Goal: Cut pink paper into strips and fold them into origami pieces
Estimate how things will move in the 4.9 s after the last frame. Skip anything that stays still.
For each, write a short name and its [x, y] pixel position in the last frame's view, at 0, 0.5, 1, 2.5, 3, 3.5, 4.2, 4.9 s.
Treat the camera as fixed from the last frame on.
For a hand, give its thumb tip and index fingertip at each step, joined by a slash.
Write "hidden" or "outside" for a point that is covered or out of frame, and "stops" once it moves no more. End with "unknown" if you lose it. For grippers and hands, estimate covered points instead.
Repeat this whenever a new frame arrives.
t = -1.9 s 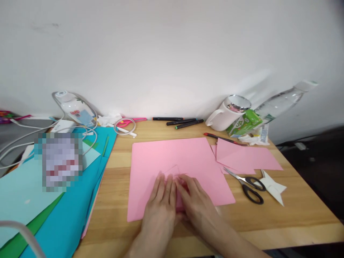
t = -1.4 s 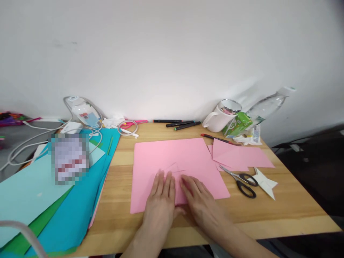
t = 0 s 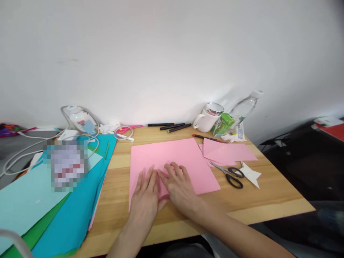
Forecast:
small folded pink origami paper: [160, 175] [166, 172] [167, 167] [155, 149] [160, 158] [160, 157] [161, 161] [162, 169]
left hand: [164, 193]/[159, 174] [160, 180]/[159, 177] [164, 174]/[163, 174] unknown
right hand: [164, 183]/[157, 171] [178, 172]/[173, 163] [174, 174]/[169, 156] [164, 154]/[157, 155] [164, 158]/[164, 156] [165, 158]/[162, 155] [164, 159]/[163, 160] [162, 161]/[165, 166]

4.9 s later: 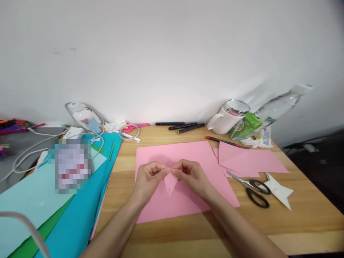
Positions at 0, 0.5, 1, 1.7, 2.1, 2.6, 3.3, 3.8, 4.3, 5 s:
small folded pink origami paper: [170, 179] [169, 175] [168, 166] [167, 161] [165, 161] [163, 163] [162, 163] [162, 162] [167, 166] [166, 165]
left hand: [172, 169]/[169, 173] [169, 165]/[166, 170] [169, 166]/[166, 161] [171, 166]/[170, 170] [169, 165]/[170, 169] [169, 166]/[166, 171] [166, 164]/[162, 170] [166, 164]/[161, 171] [171, 170]/[165, 175] [169, 168]/[164, 174]
right hand: [172, 170]/[174, 175] [173, 165]/[176, 171] [175, 165]/[174, 165] [173, 168]/[177, 164] [173, 167]/[171, 162] [173, 169]/[167, 166] [172, 168]/[167, 166] [172, 169]/[169, 169] stops

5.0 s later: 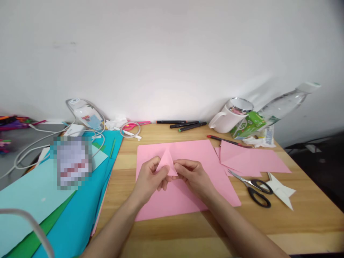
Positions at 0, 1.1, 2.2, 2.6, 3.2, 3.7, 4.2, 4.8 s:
small folded pink origami paper: [167, 163] [162, 162] [162, 164] [163, 163] [164, 165] [168, 167] [170, 168] [171, 173]
left hand: [170, 167]/[165, 172] [167, 163]/[163, 170] [167, 165]/[167, 172] [167, 165]/[165, 172] [168, 166]/[166, 173] [172, 168]/[164, 174] [173, 168]/[166, 177] [173, 171]/[168, 181]
right hand: [174, 166]/[169, 167] [172, 172]/[168, 168] [174, 172]/[170, 172] [173, 172]/[169, 169] [174, 174]/[168, 170] [173, 167]/[176, 175] [174, 169]/[173, 171] [174, 172]/[174, 175]

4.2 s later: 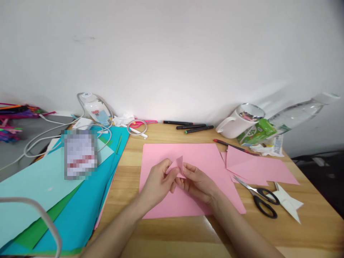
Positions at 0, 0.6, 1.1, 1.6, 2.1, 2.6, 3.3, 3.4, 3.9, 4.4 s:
left hand: [180, 168]/[172, 176] [179, 171]/[174, 180] [179, 173]/[176, 182] [179, 172]/[178, 183] [183, 169]/[172, 173] [179, 163]/[173, 170] [180, 169]/[172, 173] [178, 166]/[171, 171] [180, 166]/[175, 172] [173, 156]/[181, 166]

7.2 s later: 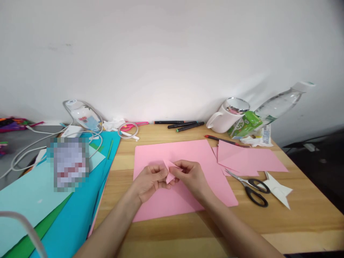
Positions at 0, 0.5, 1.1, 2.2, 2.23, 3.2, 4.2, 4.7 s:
small folded pink origami paper: [170, 171] [170, 172] [172, 166] [174, 163] [174, 163] [175, 162] [172, 163] [169, 168]
right hand: [170, 169]/[170, 173] [170, 166]/[168, 172] [171, 169]/[171, 167] [172, 168]/[170, 162] [172, 168]/[170, 162] [171, 170]/[170, 162] [172, 163]/[172, 163] [171, 168]/[170, 170]

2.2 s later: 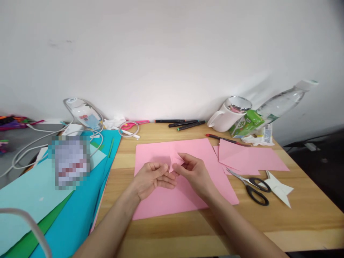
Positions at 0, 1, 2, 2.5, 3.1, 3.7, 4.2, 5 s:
small folded pink origami paper: [175, 161] [176, 160] [173, 161] [170, 167] [169, 168] [168, 163] [167, 166] [170, 167]
left hand: [172, 167]/[172, 174] [172, 170]/[170, 171] [174, 167]/[171, 173] [172, 167]/[172, 170] [173, 167]/[173, 167] [169, 161]/[169, 162] [170, 162]/[170, 162] [170, 163]/[172, 163]
right hand: [173, 167]/[171, 161] [172, 169]/[171, 161] [174, 162]/[173, 161] [172, 166]/[172, 169] [171, 165]/[170, 168] [171, 168]/[171, 162] [171, 169]/[169, 166] [172, 165]/[172, 163]

